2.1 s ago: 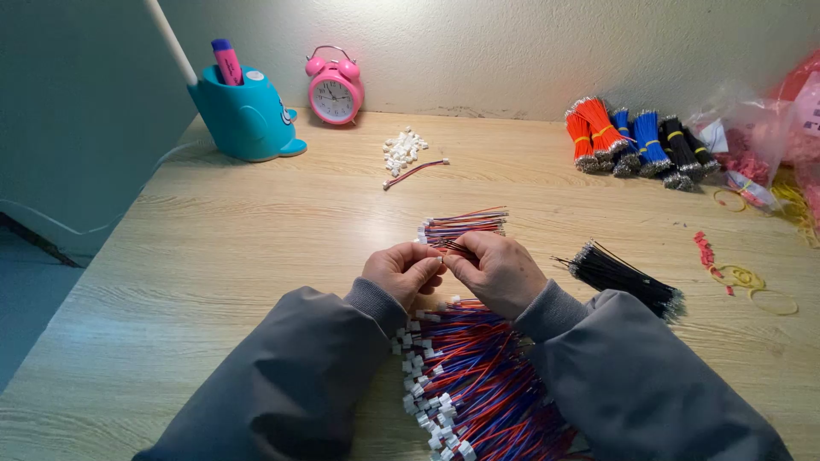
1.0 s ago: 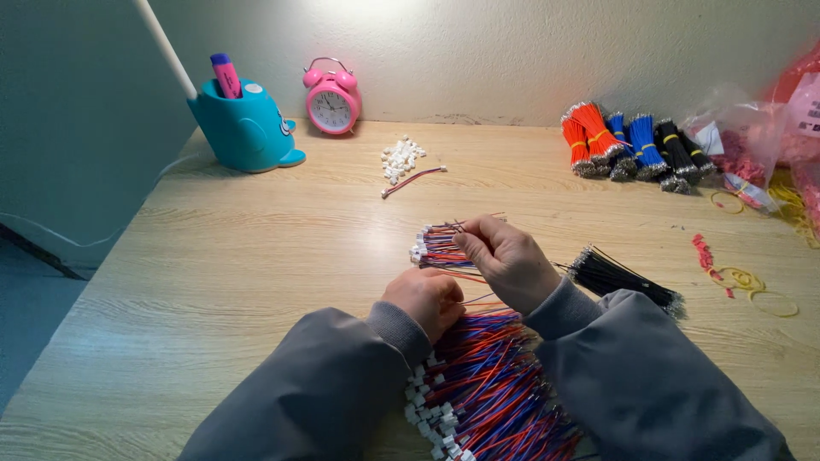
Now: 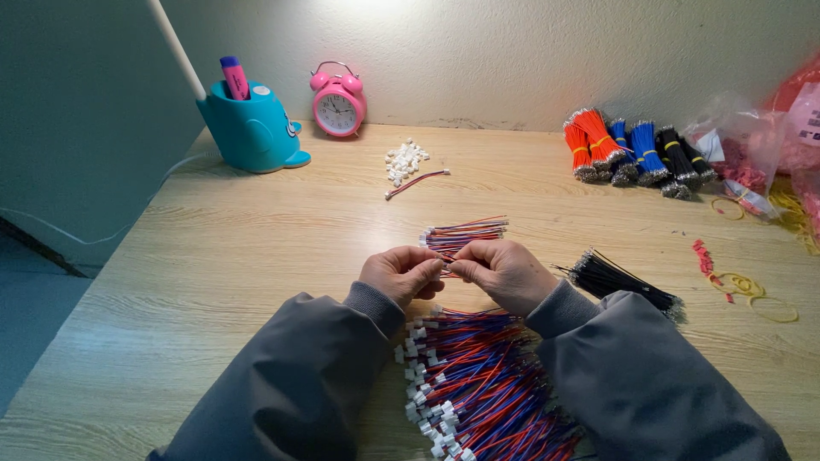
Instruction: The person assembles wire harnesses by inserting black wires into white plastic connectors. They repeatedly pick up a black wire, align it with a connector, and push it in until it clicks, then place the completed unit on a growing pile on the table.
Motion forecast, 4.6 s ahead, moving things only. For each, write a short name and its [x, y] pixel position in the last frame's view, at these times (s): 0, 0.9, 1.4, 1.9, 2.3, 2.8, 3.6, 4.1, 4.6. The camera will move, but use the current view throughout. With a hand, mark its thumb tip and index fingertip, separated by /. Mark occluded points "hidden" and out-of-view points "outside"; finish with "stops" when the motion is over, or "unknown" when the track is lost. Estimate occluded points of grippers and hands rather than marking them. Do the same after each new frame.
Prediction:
small bunch of black wires: [451, 257] [453, 255] [461, 255] [464, 253] [465, 250] [466, 250] [468, 248] [467, 249] [461, 253]

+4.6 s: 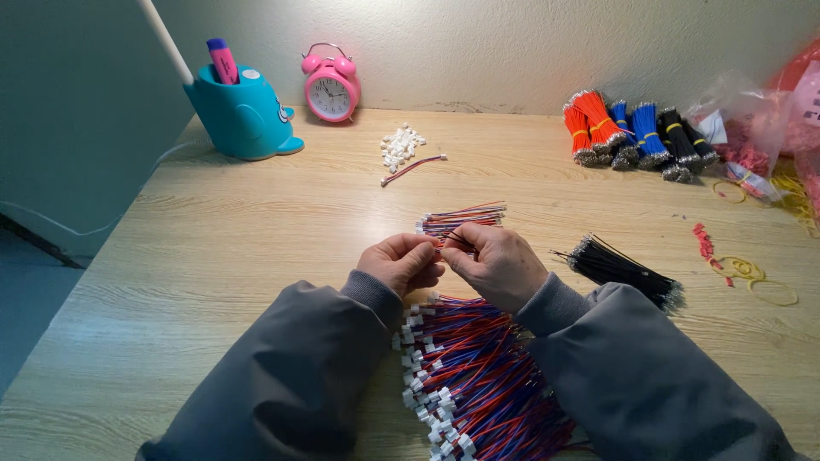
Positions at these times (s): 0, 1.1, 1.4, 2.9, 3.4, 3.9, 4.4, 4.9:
small bunch of black wires: [459, 239] [482, 205] [461, 221] [455, 239] [459, 244] stops
red and blue wire harness with white connector: [441, 247] [459, 254] [458, 264] hidden hidden hidden hidden hidden
red and blue wire harness with white connector: hidden hidden [457, 300] [440, 252] [439, 256] stops
left hand: [432, 246]/[434, 241] [429, 242]/[429, 224] [436, 299]/[434, 284] [435, 257]/[433, 250] [425, 256]/[427, 235] [428, 259]/[429, 236] stops
right hand: [447, 253]/[447, 256] [470, 204]/[461, 210] [458, 227]/[456, 236] [443, 249]/[443, 254] [448, 248]/[450, 251] [448, 250]/[449, 253] stops

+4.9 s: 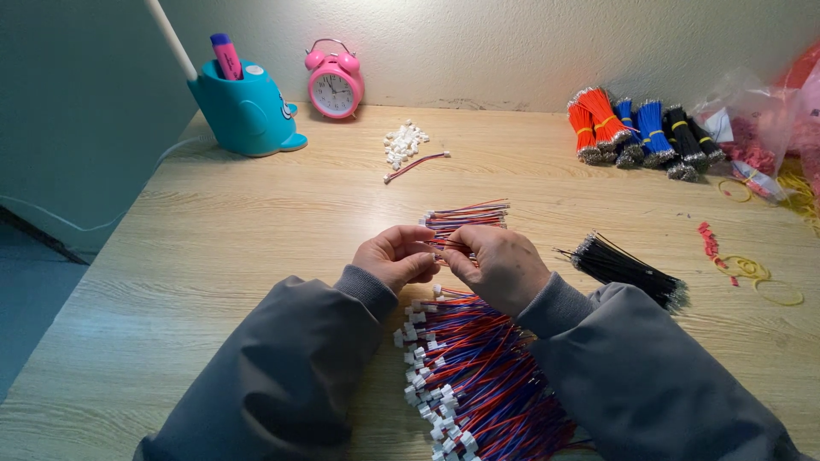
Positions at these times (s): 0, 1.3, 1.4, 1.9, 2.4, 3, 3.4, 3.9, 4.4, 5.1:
small bunch of black wires: [459, 246] [455, 236] [454, 237] [456, 237] [457, 236] [457, 240] [456, 240] [456, 240] [451, 244] [460, 224]
red and blue wire harness with white connector: hidden [461, 296] [459, 296] [457, 293] [454, 269] [442, 249] [442, 250] [441, 250] [442, 250] hidden
left hand: [434, 257]/[432, 234] [439, 290]/[442, 285] [439, 287]/[442, 283] [435, 287]/[439, 283] [435, 273]/[439, 268] [428, 250]/[433, 240] [429, 251]/[434, 242] [430, 251]/[435, 242] [435, 254]/[438, 247] [448, 297]/[446, 288]
right hand: [448, 252]/[450, 257] [455, 237]/[453, 239] [456, 238]/[453, 240] [454, 241]/[452, 245] [455, 243]/[454, 246] [450, 244]/[452, 250] [450, 246]/[453, 253] [445, 251]/[452, 259] [445, 253]/[450, 259] [459, 228]/[460, 231]

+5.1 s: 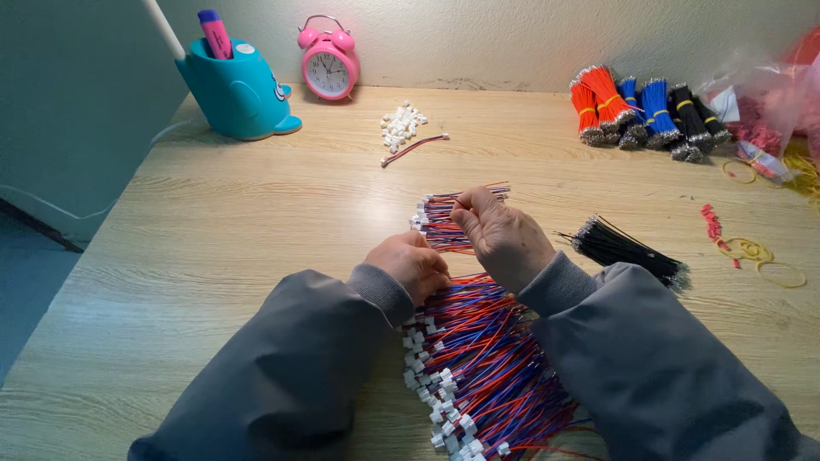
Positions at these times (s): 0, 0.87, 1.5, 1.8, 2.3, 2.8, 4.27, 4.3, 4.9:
small bunch of black wires: [459, 206] [449, 227] [449, 232] [449, 233] [448, 233] [445, 237] hidden hidden hidden
small bunch of black wires: hidden hidden hidden hidden hidden hidden [596, 221] [597, 216] [637, 204]
red and blue wire harness with white connector: [461, 278] [459, 253] [439, 242] [438, 242] [438, 240] [440, 242] [464, 238] stops
left hand: [447, 281]/[444, 272] [446, 274]/[449, 251] [427, 239]/[426, 220] [429, 238]/[427, 220] [428, 238]/[427, 220] [436, 240]/[432, 222] [437, 252]/[441, 237] [436, 249]/[441, 236] [433, 243]/[440, 228]
right hand: [457, 211]/[459, 213] [448, 227]/[447, 229] [446, 234]/[444, 234] [447, 237]/[449, 237] [446, 237]/[446, 238] [445, 235]/[447, 241] [607, 234]/[611, 231] [611, 230]/[614, 228] [625, 210]/[618, 212]

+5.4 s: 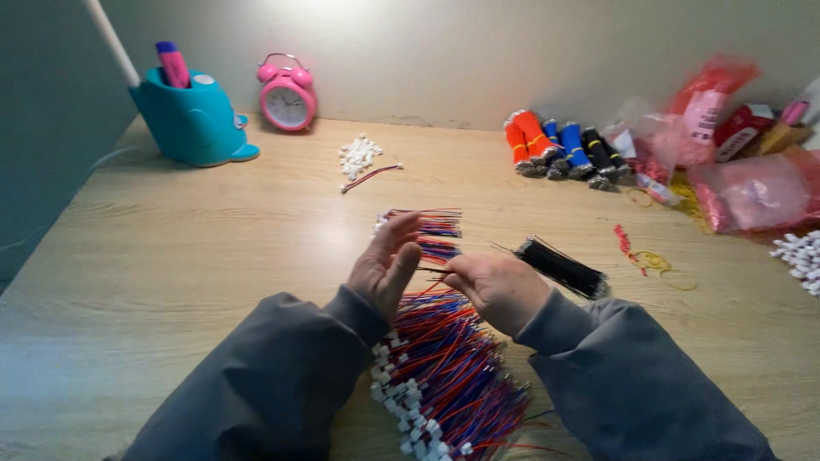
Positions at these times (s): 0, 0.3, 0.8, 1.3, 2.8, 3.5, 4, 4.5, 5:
small bunch of black wires: [439, 271] [417, 246] [420, 257] [412, 264] [420, 257] stops
red and blue wire harness with white connector: hidden hidden [401, 301] [400, 278] [403, 267] stops
left hand: [415, 249]/[418, 215] [385, 232]/[391, 209] [373, 306]/[381, 294] [384, 275]/[390, 268] [389, 262]/[396, 255] [390, 261]/[393, 255] [391, 262]/[394, 256] [392, 264]/[395, 257] [397, 265]/[400, 258]
right hand: [442, 276]/[446, 276] [412, 257]/[412, 256] [415, 266]/[413, 268] [415, 264]/[413, 268] [411, 266]/[415, 269] [415, 261]/[415, 270] [414, 262]/[415, 271] stops

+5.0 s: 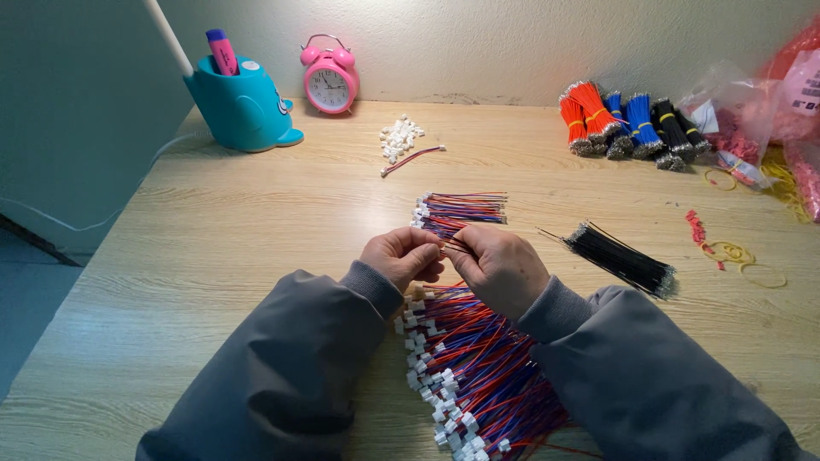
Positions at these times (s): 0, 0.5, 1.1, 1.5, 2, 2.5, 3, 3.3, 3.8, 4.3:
small bunch of black wires: [461, 245] [507, 196] [459, 239] [454, 242] [452, 245] [465, 235] [464, 234] [463, 235] [461, 238] [487, 204]
red and blue wire harness with white connector: hidden hidden [447, 286] [442, 257] [444, 251] [444, 250] [441, 247] [442, 248] [443, 249] [457, 248]
left hand: [437, 247]/[441, 240] [425, 240]/[426, 234] [421, 288]/[425, 275] [422, 260]/[426, 254] [438, 251]/[437, 244] [438, 249]/[438, 244] [427, 240]/[433, 237] [428, 240]/[436, 241] [438, 242]/[441, 242] [425, 235]/[426, 229]
right hand: [451, 249]/[455, 255] [494, 196]/[483, 200] [455, 241]/[457, 248] [456, 245]/[454, 255] [449, 250]/[451, 258] [450, 247]/[450, 248] [452, 244]/[452, 244] [451, 248]/[452, 246] [450, 250]/[450, 251] [482, 205]/[469, 203]

